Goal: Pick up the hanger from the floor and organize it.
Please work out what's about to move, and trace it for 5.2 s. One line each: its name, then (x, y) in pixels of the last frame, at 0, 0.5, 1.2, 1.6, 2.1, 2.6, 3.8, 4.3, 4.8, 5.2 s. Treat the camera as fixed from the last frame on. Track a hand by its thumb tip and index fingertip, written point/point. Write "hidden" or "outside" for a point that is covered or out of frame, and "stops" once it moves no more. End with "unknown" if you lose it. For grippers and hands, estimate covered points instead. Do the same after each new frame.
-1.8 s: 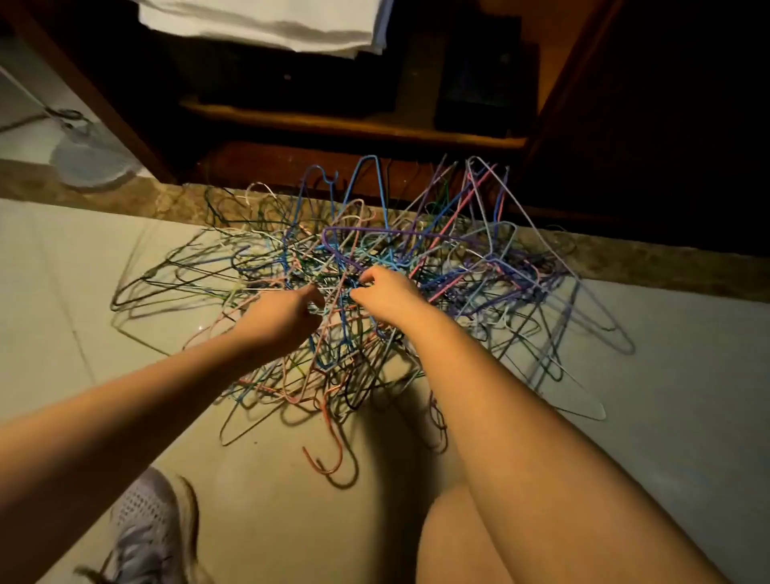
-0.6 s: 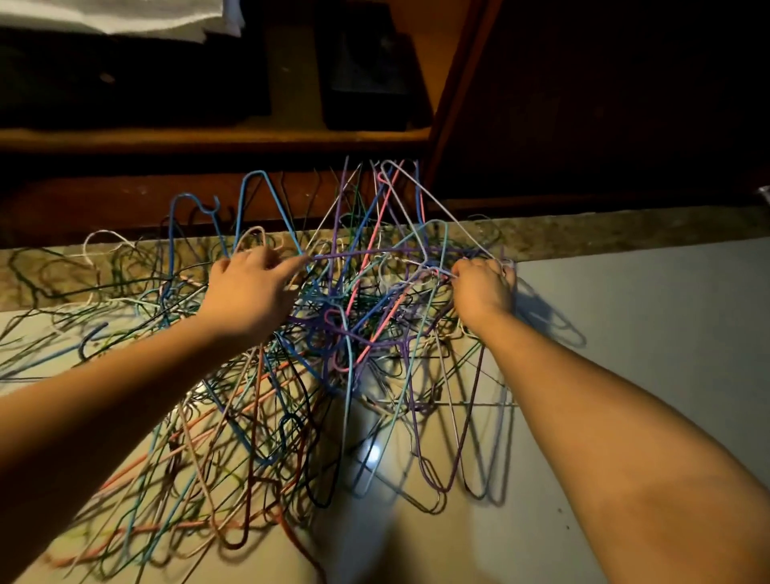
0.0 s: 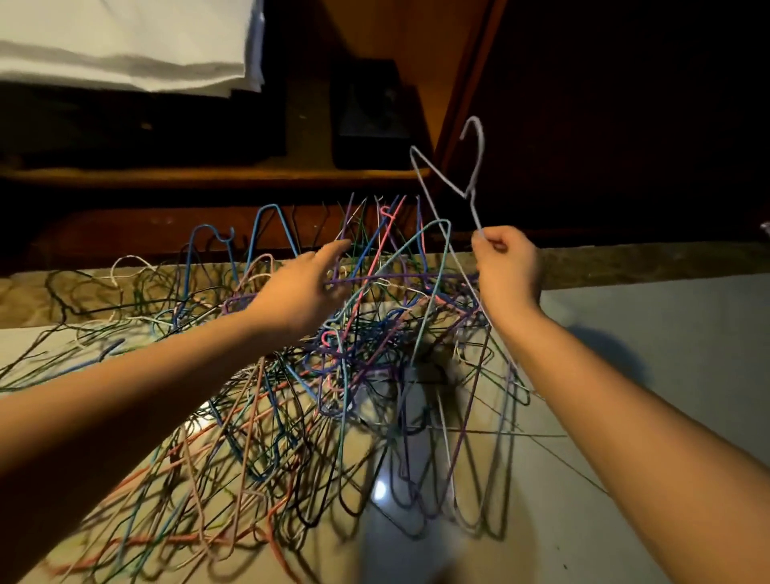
pale lavender hanger: (463, 247) (438, 184) (116, 283) (165, 328) (174, 341) (172, 344) (182, 346) (183, 345) (194, 341) (191, 336)
thin mauve hanger: hidden hidden hidden hidden hidden hidden (468, 354) (469, 348) (483, 312) (478, 337)
thick purple hanger: (379, 301) (379, 301) (379, 301) (379, 301) (363, 309) (368, 311) (377, 310) (378, 308) (378, 310) (370, 311)
left hand: (356, 280)/(350, 234) (396, 228)/(376, 171) (217, 286)/(222, 288) (217, 294)/(226, 293) (235, 314)/(239, 310) (235, 312)/(238, 314) (247, 316)/(246, 318) (247, 316)/(248, 316) (251, 310)/(260, 306) (235, 298)/(246, 298)
right hand: (479, 230)/(473, 233) (448, 199)/(446, 203) (327, 322)/(324, 321) (375, 352)/(378, 328) (381, 375)/(386, 332) (400, 388)/(409, 378) (422, 421)/(420, 392) (434, 397)/(427, 373) (470, 357)/(457, 345) (410, 407)/(417, 402)

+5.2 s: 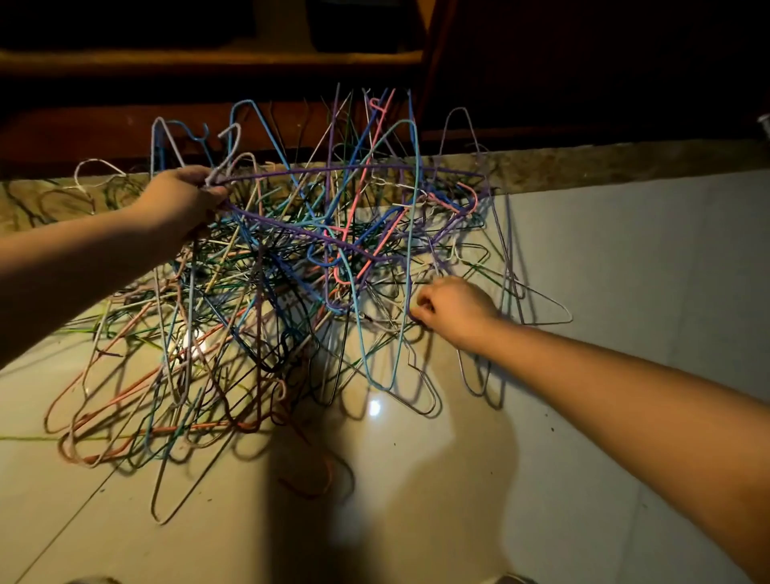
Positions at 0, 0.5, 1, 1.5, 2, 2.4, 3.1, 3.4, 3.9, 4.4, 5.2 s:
pale lavender hanger: (180, 235) (169, 235) (162, 233) (164, 232) (164, 233) (166, 241) (166, 238) (158, 256) (150, 244) (214, 185) (160, 151)
thin mauve hanger: (479, 229) (479, 220) (489, 210) (486, 223) (487, 223) (538, 229) (527, 231) (518, 244) (526, 218) (394, 178) (179, 168)
thick purple hanger: (367, 211) (361, 213) (360, 207) (356, 207) (358, 210) (364, 213) (363, 214) (364, 220) (352, 221) stops
left hand: (223, 191)/(235, 189) (217, 186)/(226, 185) (203, 181)/(211, 181) (206, 183)/(215, 181) (207, 185)/(217, 180) (218, 192)/(228, 182) (218, 192)/(227, 191) (221, 218)/(227, 214) (191, 184)/(200, 180) (231, 131)/(243, 124) (239, 107)/(255, 90)
right hand: (413, 302)/(419, 299) (432, 321)/(419, 318) (427, 295)/(434, 285) (449, 286)/(446, 285) (461, 265)/(447, 252) (528, 255)/(510, 240) (506, 263)/(493, 254) (501, 278)/(486, 265) (535, 246)/(527, 229) (397, 212)/(388, 190) (401, 251)/(399, 240)

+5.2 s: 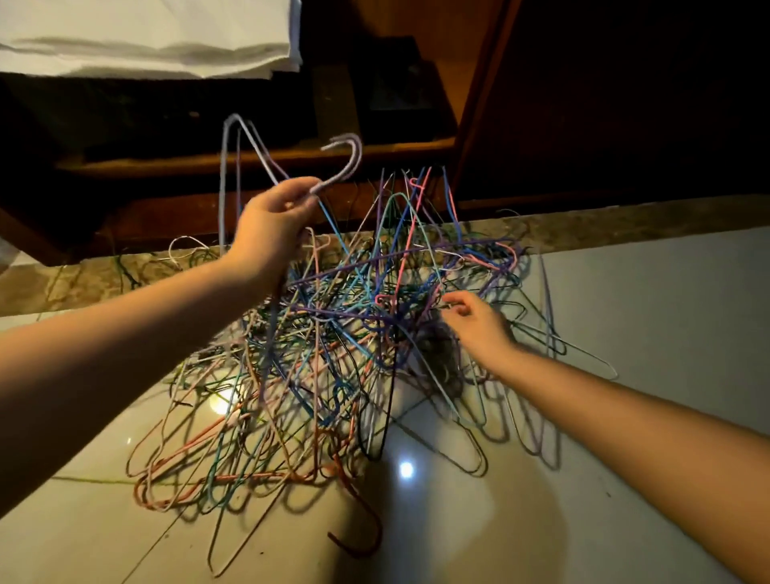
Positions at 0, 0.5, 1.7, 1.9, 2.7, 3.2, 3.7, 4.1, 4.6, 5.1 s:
pale lavender hanger: (253, 235) (205, 303) (219, 318) (216, 316) (232, 311) (223, 309) (186, 324) (172, 322) (225, 315) (196, 260)
thin mauve hanger: (265, 247) (209, 312) (229, 324) (226, 322) (241, 319) (234, 317) (195, 324) (182, 318) (231, 314) (205, 262)
thick purple hanger: (391, 283) (408, 282) (383, 262) (382, 260) (387, 263) (383, 261) (371, 269) (360, 222) (390, 222) (403, 254)
light blue hanger: (415, 307) (438, 315) (450, 283) (444, 280) (447, 287) (453, 285) (475, 282) (463, 296) (451, 257) (451, 257)
left hand: (314, 199)/(326, 186) (283, 268)/(284, 262) (259, 268)/(271, 262) (255, 264)/(265, 260) (271, 265)/(276, 260) (262, 259)/(268, 257) (234, 262)/(240, 253) (205, 257)/(207, 254) (251, 255)/(252, 251) (244, 200)/(247, 206)
right hand: (443, 309)/(440, 299) (474, 373)/(470, 358) (492, 317)/(488, 316) (490, 314)/(484, 321) (493, 331)/(480, 334) (498, 332)/(489, 345) (524, 317)/(509, 319) (472, 324)/(472, 297) (429, 232)/(416, 249) (410, 225)/(398, 238)

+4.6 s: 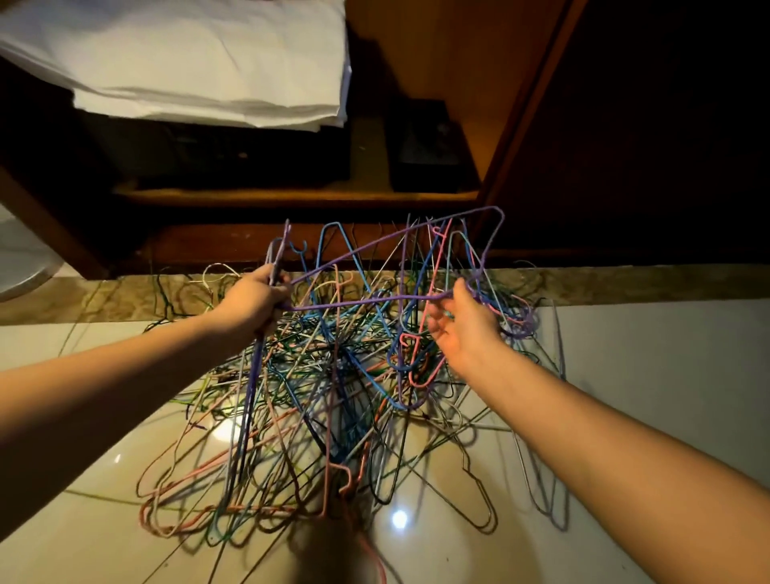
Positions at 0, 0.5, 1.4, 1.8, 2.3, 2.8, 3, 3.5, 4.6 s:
pale lavender hanger: (255, 343) (239, 290) (353, 333) (317, 322) (298, 338) (306, 322) (309, 315) (332, 295) (307, 300)
thin mauve hanger: (261, 343) (246, 293) (359, 339) (325, 323) (307, 341) (314, 325) (316, 318) (341, 299) (312, 311)
thick purple hanger: (415, 267) (422, 298) (383, 316) (335, 312) (320, 335) (322, 318) (325, 314) (350, 296) (321, 312)
light blue hanger: (472, 307) (472, 307) (472, 307) (482, 321) (476, 320) (484, 302) (509, 281) (419, 294) (317, 290)
left hand: (285, 288)/(288, 286) (288, 240)/(291, 246) (397, 279)/(415, 266) (371, 269)/(390, 260) (349, 288)/(364, 283) (353, 279)/(364, 274) (353, 267)/(365, 262) (376, 246)/(386, 234) (370, 275)/(380, 273)
right hand: (454, 281)/(441, 295) (438, 274)/(426, 286) (399, 275)/(394, 273) (475, 349)/(483, 333) (489, 363)/(482, 342) (510, 333)/(507, 331) (535, 320)/(529, 321) (430, 317)/(431, 300) (450, 333)/(449, 340)

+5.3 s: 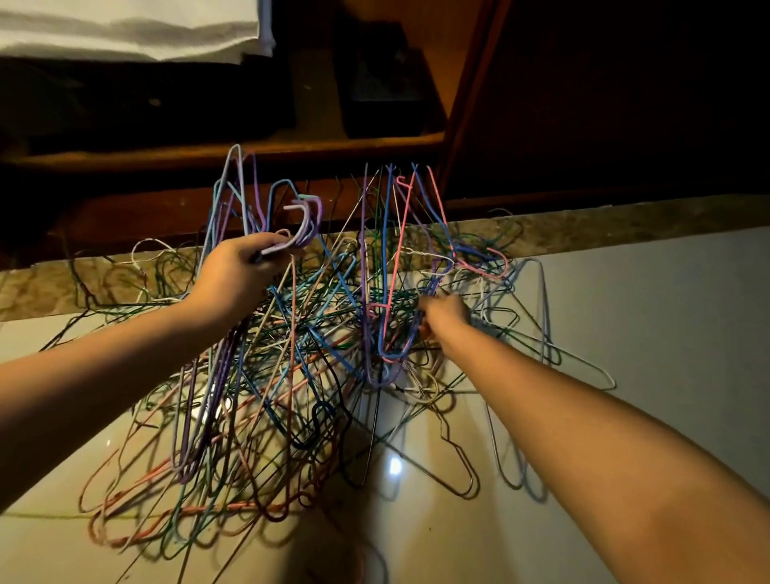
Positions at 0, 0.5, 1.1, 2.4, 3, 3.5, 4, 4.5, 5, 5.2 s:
pale lavender hanger: (217, 295) (224, 298) (216, 300) (206, 304) (205, 307) (204, 304) (203, 302) (208, 303) (202, 303) (211, 288)
thin mauve hanger: (229, 303) (236, 307) (229, 307) (220, 311) (218, 314) (216, 309) (216, 306) (219, 308) (213, 306) (222, 291)
thick purple hanger: (238, 301) (245, 304) (238, 306) (230, 310) (228, 312) (225, 307) (224, 304) (227, 306) (220, 306) (230, 291)
light blue hanger: (226, 283) (233, 287) (226, 292) (226, 299) (230, 310) (225, 309) (224, 309) (228, 310) (223, 310) (234, 295)
dark blue hanger: (411, 263) (413, 261) (418, 265) (444, 254) (415, 266) (408, 272) (411, 275) (394, 291) (416, 247) (415, 240)
bright pink hanger: (419, 263) (420, 262) (426, 264) (452, 254) (430, 262) (427, 268) (425, 269) (430, 269) (438, 267) (438, 265)
left hand: (287, 251)/(301, 245) (292, 257)/(307, 253) (284, 256)/(302, 254) (283, 253)/(296, 258) (279, 256)/(292, 255) (264, 250)/(281, 249) (266, 249)/(279, 247) (269, 253)/(285, 256) (257, 243)/(272, 241) (248, 224)/(259, 225)
right hand: (416, 299)/(418, 310) (419, 311)/(429, 300) (422, 305)/(430, 301) (484, 289)/(486, 282) (495, 303)/(489, 289) (485, 301)/(485, 286) (494, 299)/(493, 294) (478, 309)/(468, 293) (467, 279)/(462, 279) (450, 273)/(450, 275)

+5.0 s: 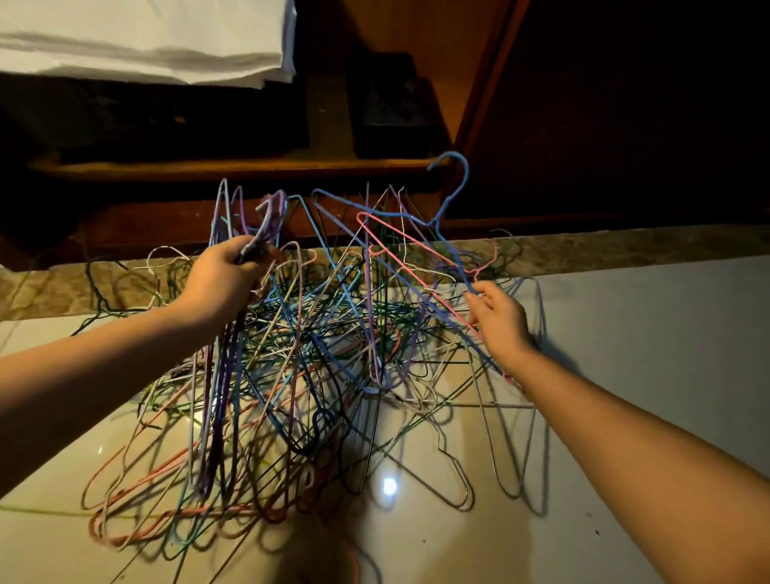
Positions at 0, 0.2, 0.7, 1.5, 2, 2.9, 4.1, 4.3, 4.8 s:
pale lavender hanger: (217, 307) (226, 293) (238, 298) (233, 299) (232, 302) (238, 298) (348, 327) (353, 324) (331, 313)
thin mauve hanger: (226, 311) (236, 297) (249, 303) (244, 304) (242, 307) (248, 303) (357, 330) (362, 327) (340, 316)
thick purple hanger: (233, 311) (243, 297) (257, 304) (252, 306) (249, 308) (256, 304) (366, 332) (369, 331) (348, 318)
light blue hanger: (238, 313) (250, 300) (264, 304) (261, 306) (259, 308) (265, 304) (386, 343) (380, 349) (361, 331)
dark blue hanger: (419, 263) (418, 257) (444, 266) (418, 267) (399, 280) (476, 290) (374, 314) (379, 315) (356, 305)
bright pink hanger: (439, 283) (439, 281) (458, 309) (454, 316) (465, 321) (507, 353) (433, 419) (431, 422) (437, 412)
left hand: (270, 253)/(285, 252) (264, 236)/(275, 237) (280, 240)/(288, 244) (275, 242)/(285, 244) (273, 243)/(279, 244) (282, 238)/(284, 237) (386, 264)/(398, 226) (386, 273)/(396, 260) (358, 263)/(367, 255)
right hand: (467, 295)/(462, 295) (450, 289)/(450, 291) (469, 304)/(467, 303) (452, 308)/(459, 322) (457, 329)/(467, 343) (520, 326)/(516, 341) (387, 370)/(380, 376) (409, 377)/(412, 398) (447, 456)/(446, 470)

